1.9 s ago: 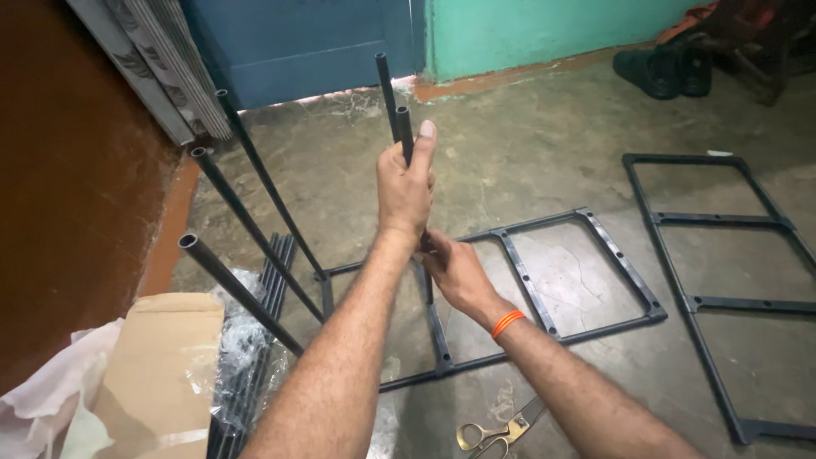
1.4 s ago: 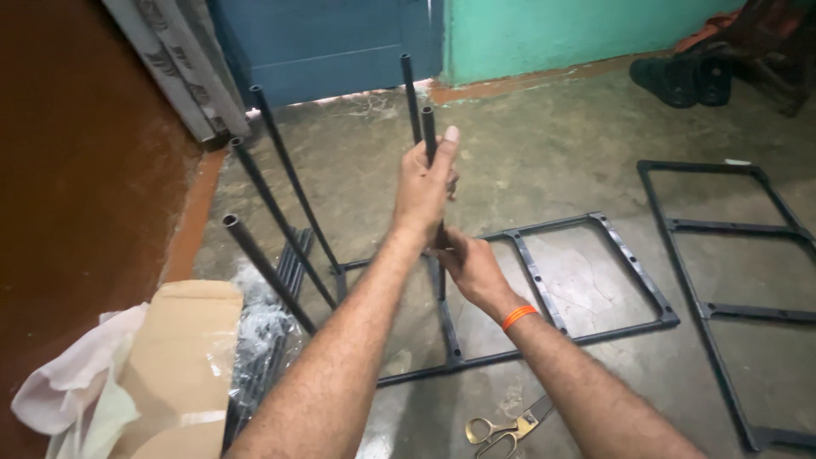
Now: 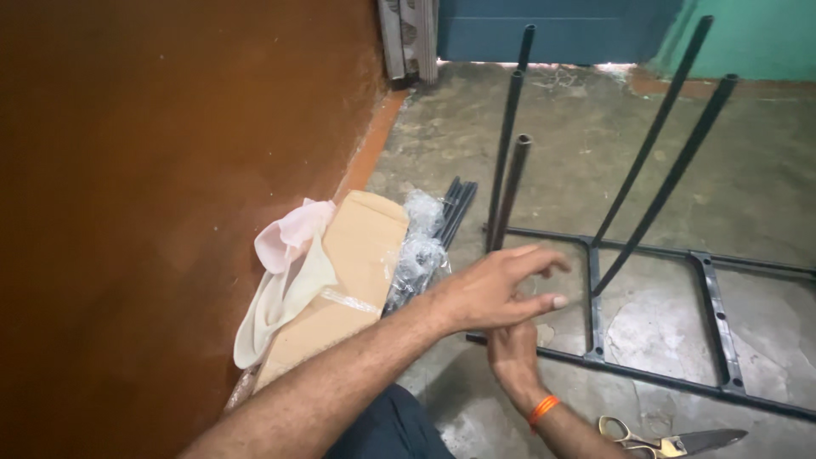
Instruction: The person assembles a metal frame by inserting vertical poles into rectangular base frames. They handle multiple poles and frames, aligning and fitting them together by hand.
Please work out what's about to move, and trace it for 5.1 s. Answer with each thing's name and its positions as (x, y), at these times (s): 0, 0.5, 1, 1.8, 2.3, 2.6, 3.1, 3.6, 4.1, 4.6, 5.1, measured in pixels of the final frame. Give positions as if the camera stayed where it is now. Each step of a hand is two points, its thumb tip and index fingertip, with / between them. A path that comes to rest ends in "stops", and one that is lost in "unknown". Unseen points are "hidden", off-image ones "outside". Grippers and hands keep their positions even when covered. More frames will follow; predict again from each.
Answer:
bundle of black poles: (440, 242) (440, 242) (439, 245) (436, 260) (432, 276) (431, 279) (435, 284) (435, 283) (441, 290) (434, 264) (421, 207)
left hand: (563, 303)/(569, 268) (461, 244)/(457, 242) (438, 270)/(435, 266) (437, 281)/(429, 276) (436, 279)/(433, 287) (433, 285)/(423, 286) (425, 263)/(410, 267) (429, 266)/(423, 282) (427, 259)/(436, 278) (420, 257)/(426, 268) (357, 151)/(422, 168)
right hand: (490, 306)/(490, 308) (447, 293)/(453, 278) (456, 285)/(459, 268) (446, 283)/(440, 280) (433, 264)/(430, 269) (436, 266)/(427, 274) (430, 278)/(428, 284) (431, 278)/(430, 278) (426, 279)/(436, 280) (418, 256)/(435, 249) (403, 229)/(412, 199)

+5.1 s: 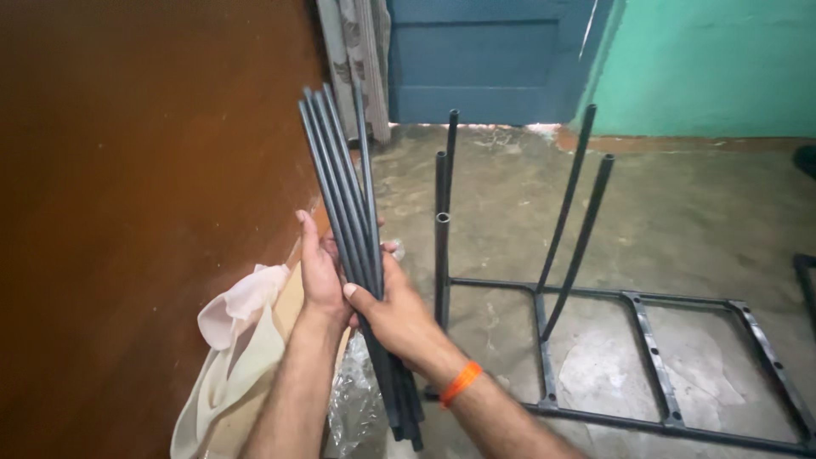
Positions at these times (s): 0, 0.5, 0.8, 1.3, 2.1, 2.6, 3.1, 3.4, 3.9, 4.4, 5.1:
bundle of black poles: (363, 268) (633, 261) (743, 284) (658, 381) (597, 393) (586, 380) (577, 376) (575, 382) (579, 390) (582, 395) (584, 403)
left hand: (300, 217)/(365, 229) (497, 252)/(472, 209) (587, 307)/(568, 262) (615, 403)/(604, 379) (567, 423)/(555, 385) (548, 409)/(543, 379) (536, 398)/(544, 375) (533, 415)/(543, 384) (528, 412)/(539, 392) (551, 406)/(547, 394) (569, 418)/(552, 399)
right hand: (347, 290)/(356, 259) (539, 333)/(542, 289) (632, 337)/(637, 315) (615, 382)/(618, 374) (568, 393)/(570, 380) (573, 398)/(580, 369) (564, 401)/(585, 368) (558, 402)/(585, 369) (569, 404)/(585, 382) (572, 408)/(569, 387) (573, 408)/(561, 400)

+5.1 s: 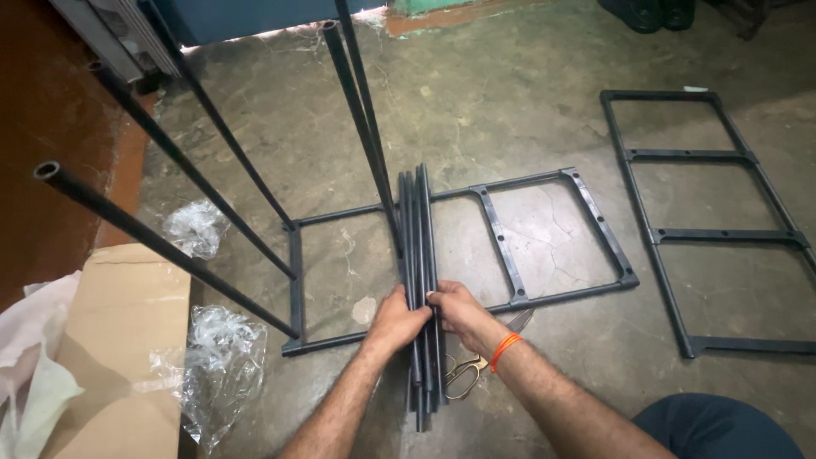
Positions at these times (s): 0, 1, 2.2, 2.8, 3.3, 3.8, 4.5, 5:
bundle of black poles: (421, 293) (451, 269) (433, 295) (407, 292) stops
black metal pole: hidden hidden (442, 191) (419, 166) (414, 173) (368, 181) (372, 197) (384, 193)
left hand: (426, 306)/(411, 294) (456, 313)/(443, 280) (442, 305)/(443, 276) (405, 282)/(416, 262) (382, 291)/(396, 268) (379, 287)/(382, 263) (402, 284)/(401, 275) (407, 284)/(402, 275)
right hand: (428, 295)/(417, 292) (472, 264)/(469, 254) (435, 235)/(432, 214) (403, 253)/(405, 225) (389, 264)/(391, 237) (373, 283)/(369, 256) (424, 304)/(412, 288) (430, 303)/(420, 287)

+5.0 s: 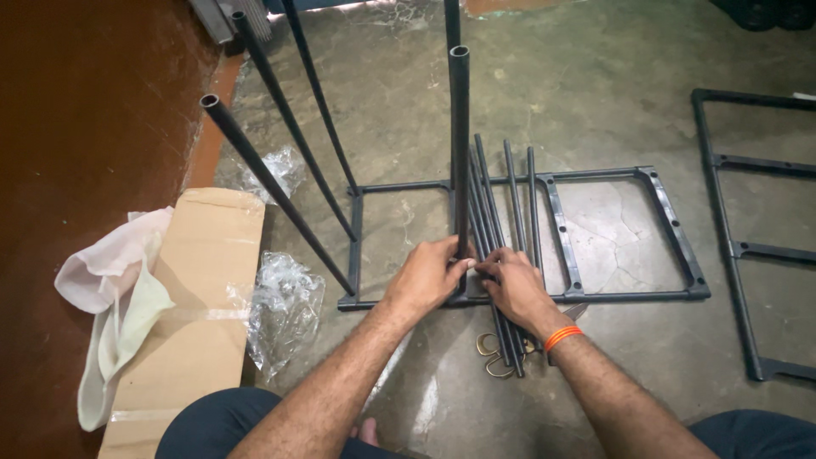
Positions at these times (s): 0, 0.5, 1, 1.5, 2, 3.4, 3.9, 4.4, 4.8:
bundle of black poles: (496, 249) (496, 249) (496, 249) (496, 249) (496, 249) (503, 262) (468, 266) (464, 260) (464, 260)
black metal pole: (460, 172) (504, 178) (496, 172) (508, 184) (499, 183) (489, 189) (432, 194) stops
black metal pole: hidden hidden hidden hidden hidden hidden hidden (496, 279) (501, 262)
left hand: (472, 260)/(468, 251) (480, 268)/(481, 255) (514, 240)/(501, 224) (514, 213)/(495, 249) (509, 222)/(491, 250) (475, 285)/(471, 277) (446, 284)/(436, 278) (455, 299)/(436, 323) (496, 278)/(490, 285)
right hand: (487, 285)/(478, 268) (475, 285)/(468, 270) (476, 280)/(470, 273) (475, 287)/(475, 279) (470, 289)/(472, 283) (513, 273)/(537, 242) (489, 283)/(496, 248) (490, 281)/(498, 248) (497, 271)/(509, 244)

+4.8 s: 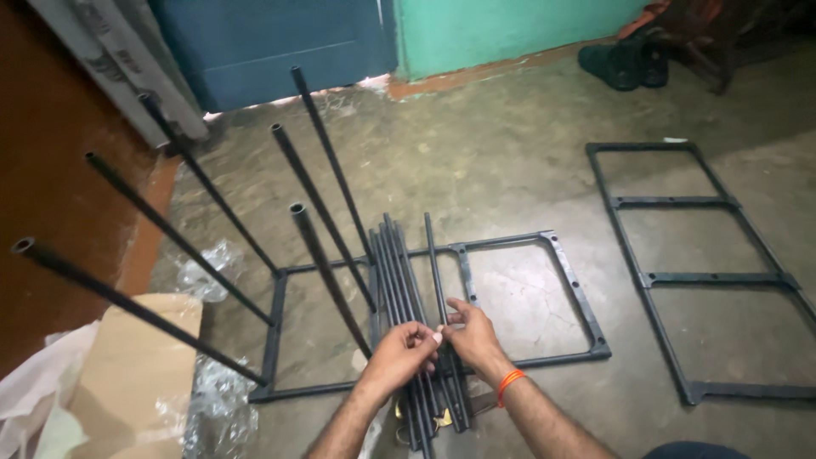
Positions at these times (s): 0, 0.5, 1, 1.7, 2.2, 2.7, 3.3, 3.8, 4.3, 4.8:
black metal pole: (445, 319) (468, 289) (464, 233) (461, 189) (462, 179) (465, 167) (465, 160) (461, 162) (459, 160) (469, 160)
left hand: (438, 338)/(435, 346) (470, 309)/(463, 296) (478, 296)/(462, 266) (475, 253)/(469, 226) (473, 238)/(472, 219) (475, 228)/(471, 210) (473, 219)/(470, 201) (471, 219)/(468, 201) (468, 224)/(467, 207) (468, 225)/(472, 209)
right hand: (443, 329)/(451, 300) (467, 299)/(467, 271) (463, 269)/(467, 244) (469, 230)/(469, 207) (475, 225)/(474, 204) (483, 222)/(474, 200) (485, 227)/(474, 193) (483, 229)/(472, 193) (478, 223)/(470, 197) (470, 204)/(467, 183)

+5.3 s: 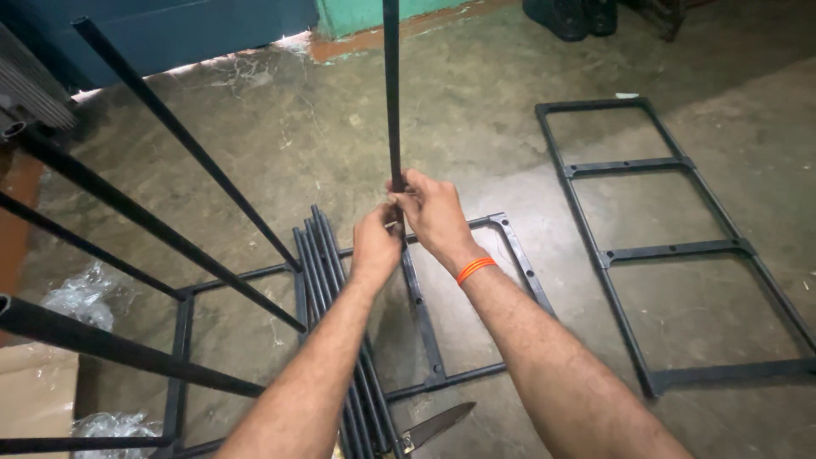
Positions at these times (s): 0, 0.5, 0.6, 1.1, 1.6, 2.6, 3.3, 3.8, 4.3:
black metal pole: (394, 128) (407, 126) (409, 124) (412, 129) (408, 128) stops
black metal pole: hidden hidden hidden hidden hidden hidden (360, 336) (362, 334) (372, 318)
left hand: (396, 222)/(398, 200) (411, 154)/(401, 148) (414, 155)/(404, 149) (413, 158)/(408, 145) (411, 156)/(405, 150) (372, 337)/(359, 305) (365, 362)/(360, 333) (357, 359)/(357, 329) (369, 334)/(360, 309)
right hand: (397, 194)/(392, 183) (409, 194)/(401, 176) (411, 193)/(403, 176) (408, 189)/(405, 178) (407, 194)/(403, 174) (388, 335)/(398, 289) (375, 368)/(373, 334) (376, 371)/(372, 338) (380, 351)/(376, 325)

